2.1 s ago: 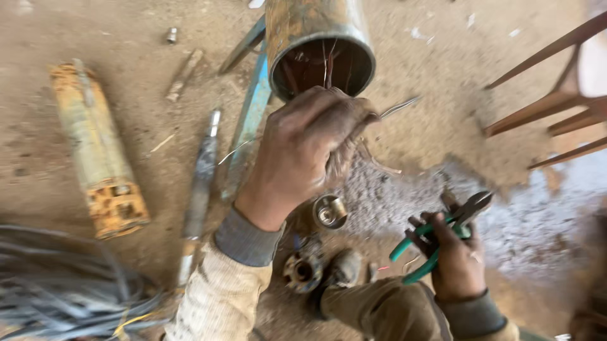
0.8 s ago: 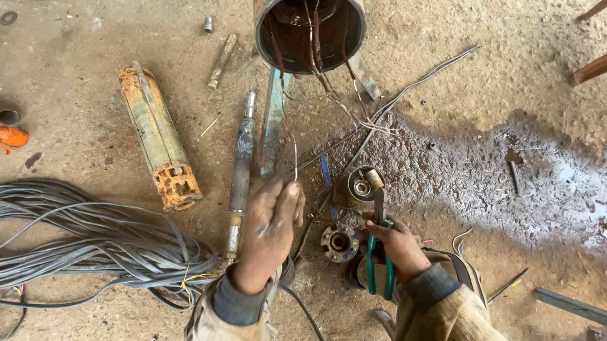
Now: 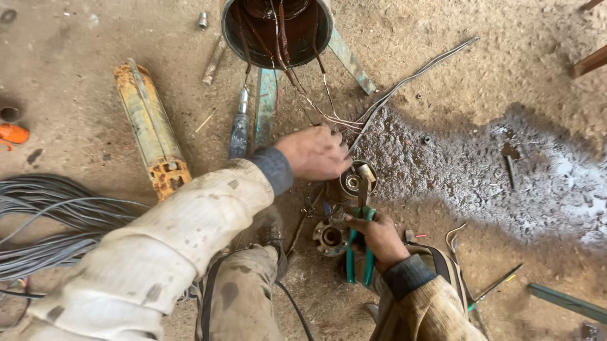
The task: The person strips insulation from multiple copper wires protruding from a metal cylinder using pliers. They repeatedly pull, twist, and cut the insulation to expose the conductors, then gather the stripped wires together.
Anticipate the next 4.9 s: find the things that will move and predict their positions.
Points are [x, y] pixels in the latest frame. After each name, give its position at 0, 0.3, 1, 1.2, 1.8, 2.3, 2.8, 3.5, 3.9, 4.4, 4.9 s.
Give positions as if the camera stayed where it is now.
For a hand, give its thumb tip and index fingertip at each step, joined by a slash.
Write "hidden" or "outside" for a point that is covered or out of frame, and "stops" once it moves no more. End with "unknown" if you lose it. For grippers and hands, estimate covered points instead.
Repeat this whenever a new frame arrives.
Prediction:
green-handled cutting pliers: [361, 228] [353, 227] [357, 182] [356, 191] [360, 186] [367, 171] [376, 150] [385, 163] [363, 163] [362, 151] [373, 148]
thin copper wires: [305, 97] [296, 92] [322, 109] [325, 119] [327, 130] [323, 133] [326, 126] [333, 126] [335, 124] [340, 112] [340, 119]
left hand: [321, 163]/[322, 156] [320, 147]/[346, 133] [338, 164]/[357, 137] [343, 157]/[360, 129] [347, 169]/[353, 146] [340, 175]/[340, 156] [356, 150]/[342, 132] [365, 148]/[334, 140] [350, 148]/[342, 132] [338, 147]/[348, 91] [362, 147]/[344, 118]
right hand: [349, 219]/[345, 212] [342, 220]/[344, 218] [347, 181]/[356, 151] [348, 188]/[362, 160] [351, 182]/[365, 157] [361, 157]/[371, 140] [356, 157]/[356, 139] [373, 164]/[376, 150] [350, 156]/[352, 133] [345, 146]/[353, 129] [361, 153]/[354, 128]

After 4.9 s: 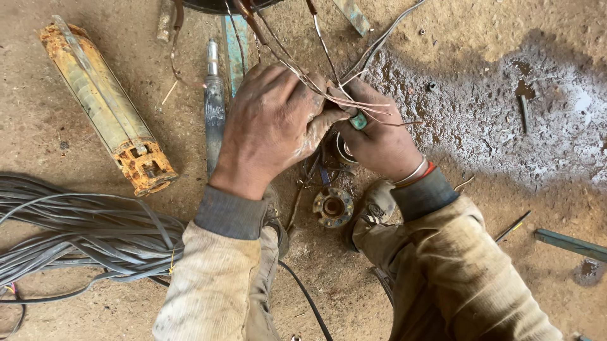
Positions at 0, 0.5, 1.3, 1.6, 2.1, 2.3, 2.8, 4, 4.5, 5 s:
green-handled cutting pliers: [356, 117] [361, 113] [336, 110] [342, 119] [351, 115] [350, 114] [363, 106] [361, 119] [407, 111] [390, 129]
thin copper wires: [307, 81] [305, 81] [309, 84] [307, 81] [314, 87] [311, 86] [309, 93] [307, 97] [297, 89] [303, 76]
left hand: [341, 118]/[313, 79] [351, 109]/[322, 79] [322, 112]/[308, 38] [316, 119]/[306, 41] [341, 122]/[320, 90] [337, 118]/[312, 87] [333, 109]/[318, 81] [366, 93]/[319, 92] [336, 88]/[271, 102] [335, 143]/[343, 121]
right hand: [341, 125]/[329, 93] [349, 123]/[346, 83] [330, 112]/[339, 83] [321, 112]/[331, 86] [340, 99]/[345, 77] [336, 98]/[337, 70] [336, 104]/[333, 89] [357, 110]/[351, 96] [435, 75]/[418, 83] [386, 103]/[381, 113]

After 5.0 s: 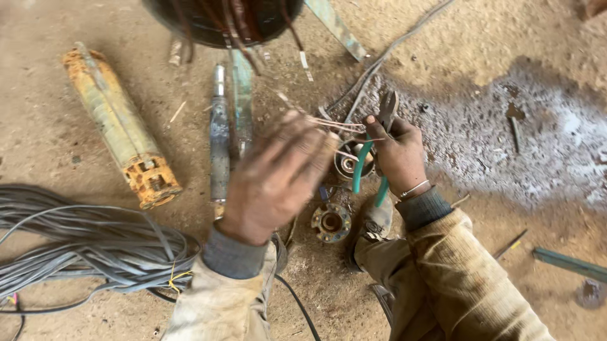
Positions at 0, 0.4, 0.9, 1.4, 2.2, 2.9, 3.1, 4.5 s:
green-handled cutting pliers: [377, 145] [365, 154] [318, 182] [331, 177] [355, 125] [350, 124] [339, 127] [329, 128]
thin copper wires: [289, 104] [289, 104] [289, 104] [283, 90] [305, 92] [305, 101] [303, 97] [294, 102]
left hand: [322, 156]/[328, 137] [342, 212]/[343, 185] [238, 127]/[275, 116] [303, 121]/[279, 82] [312, 104]/[316, 103] [322, 120]/[307, 103] [302, 114]/[298, 100] [317, 128]/[291, 113]
right hand: [372, 122]/[369, 131] [364, 129]/[348, 129] [301, 186]/[307, 185] [325, 178]/[319, 152] [348, 121]/[347, 88] [332, 126]/[335, 114] [321, 141]/[313, 119] [320, 127]/[312, 98]

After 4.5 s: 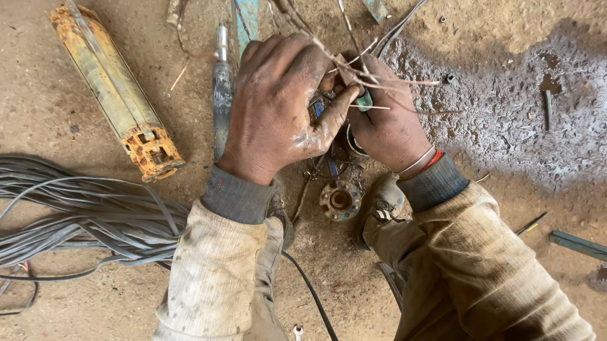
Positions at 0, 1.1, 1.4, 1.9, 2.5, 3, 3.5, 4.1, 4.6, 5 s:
green-handled cutting pliers: [361, 97] [399, 114] [399, 118] [350, 229] [325, 253] [323, 233] [314, 220] hidden hidden hidden
thin copper wires: [332, 59] [324, 61] [281, 27] stops
left hand: [351, 96]/[319, 77] [321, 126]/[317, 111] [360, 237]/[361, 220] outside unknown
right hand: [350, 96]/[343, 57] [380, 101]/[383, 100] [382, 100]/[382, 101] [324, 226]/[323, 207] [305, 267]/[308, 235] [312, 248]/[318, 218] [314, 238]/[304, 208] [323, 244]/[313, 217] [309, 249]/[305, 227] [304, 254]/[300, 234]

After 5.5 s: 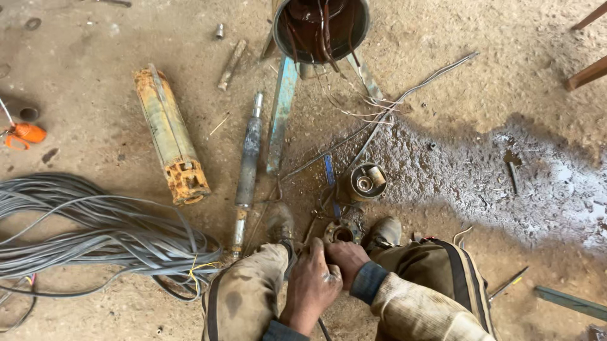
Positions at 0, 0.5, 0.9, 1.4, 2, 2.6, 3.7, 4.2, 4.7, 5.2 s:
green-handled cutting pliers: hidden hidden hidden hidden hidden [335, 241] [378, 50] [374, 54] [383, 59] [386, 45]
thin copper wires: [345, 83] [345, 83] [345, 83] [345, 83] [345, 83] [345, 83] [335, 39] [340, 40] [340, 47] [340, 42]
left hand: [331, 264]/[314, 236] [329, 264]/[313, 233] [330, 268]/[314, 239] [332, 266]/[315, 236] [336, 273]/[319, 238] [307, 88]/[301, 60] [330, 29]/[330, 22] [330, 38]/[332, 28] [364, 57]/[333, 53] [359, 52]/[326, 69]
right hand: [323, 270]/[321, 259] [323, 272]/[319, 246] [322, 270]/[324, 258] [327, 273]/[322, 256] [328, 275]/[325, 255] [323, 245]/[323, 254] [371, 53]/[375, 18] [372, 57]/[376, 18] [375, 64]/[381, 52] [370, 55]/[379, 51]

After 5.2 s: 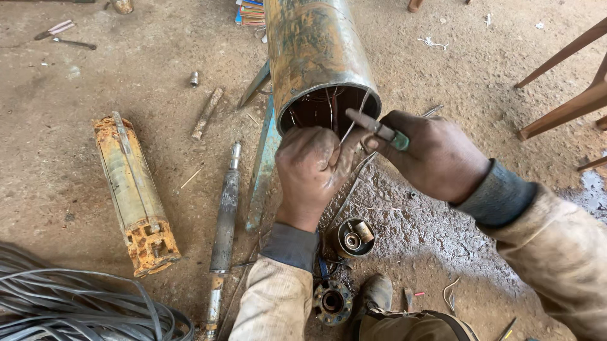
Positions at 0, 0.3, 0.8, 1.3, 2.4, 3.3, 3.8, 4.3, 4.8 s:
green-handled cutting pliers: [391, 136] [404, 144] [390, 142] [395, 139] [396, 149] [487, 135] [426, 266] [458, 173] [418, 149]
thin copper wires: [345, 134] [354, 139] [352, 136] [346, 139] [351, 145] [354, 154] [353, 168] [351, 161] [366, 144]
left hand: [364, 145]/[331, 161] [372, 146]/[334, 165] [371, 152]/[342, 154] [377, 143]/[331, 163] [358, 150]/[349, 150] [388, 142]/[341, 161] [335, 191]/[328, 180] [337, 169]/[347, 144] [366, 139]/[363, 124]
right hand: [375, 146]/[382, 140] [384, 152]/[393, 141] [387, 141]/[390, 122] [380, 146]/[387, 138] [391, 147]/[395, 130] [475, 104]/[457, 124] [416, 251]/[403, 256] [433, 170]/[437, 155] [405, 151]/[408, 130]

